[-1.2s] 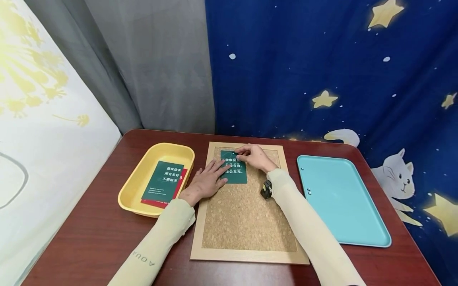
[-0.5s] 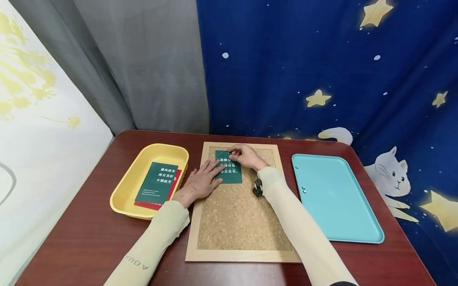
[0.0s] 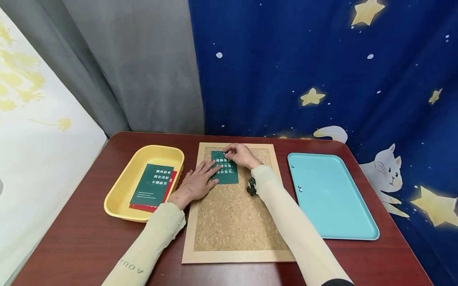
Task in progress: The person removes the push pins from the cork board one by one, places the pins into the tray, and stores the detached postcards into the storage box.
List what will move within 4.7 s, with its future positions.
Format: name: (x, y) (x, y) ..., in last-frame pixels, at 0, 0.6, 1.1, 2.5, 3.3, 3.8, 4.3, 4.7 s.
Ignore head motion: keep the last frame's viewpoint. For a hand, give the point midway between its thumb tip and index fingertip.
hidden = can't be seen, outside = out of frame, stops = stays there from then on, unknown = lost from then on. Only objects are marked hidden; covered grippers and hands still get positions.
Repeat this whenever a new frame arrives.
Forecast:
small metal push pin: (225, 153) (224, 153) (224, 154) (224, 153) (225, 155) (228, 157) (230, 159) (233, 159)
right hand: (220, 154) (219, 154) (220, 153) (220, 156) (221, 157) (223, 159) (226, 160) (229, 160)

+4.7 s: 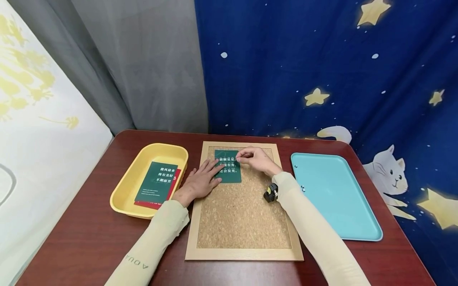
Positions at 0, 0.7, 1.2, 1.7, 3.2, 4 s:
small metal push pin: (237, 158) (241, 160) (247, 159) (252, 161) (276, 161) (290, 164)
right hand: (232, 159) (237, 160) (243, 160) (248, 162) (272, 160) (287, 164)

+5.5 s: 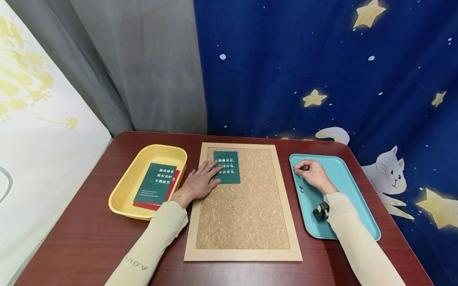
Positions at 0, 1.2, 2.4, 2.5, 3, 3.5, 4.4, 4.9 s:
right hand: (292, 170) (282, 163) (253, 174) (253, 174) (250, 176) (249, 177) unknown

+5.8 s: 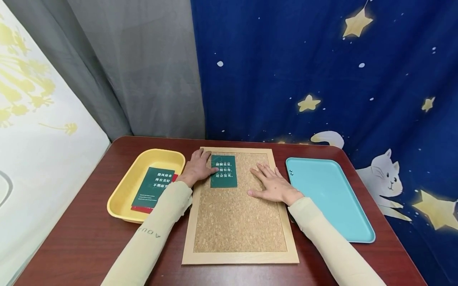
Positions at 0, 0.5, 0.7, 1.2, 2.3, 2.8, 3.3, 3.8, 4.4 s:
green postcard with white text: (223, 171) (223, 171) (223, 172) (222, 170) (228, 165) (226, 165) (217, 163) (212, 164) (201, 164)

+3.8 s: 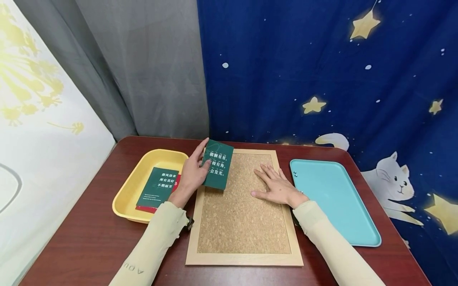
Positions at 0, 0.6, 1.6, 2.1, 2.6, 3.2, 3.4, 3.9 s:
green postcard with white text: (216, 165) (205, 165) (190, 165) (179, 167) (171, 169) (164, 172) (163, 176) (162, 182)
left hand: (205, 149) (193, 151) (177, 151) (165, 155) (155, 157) (148, 160) (148, 162) (149, 168)

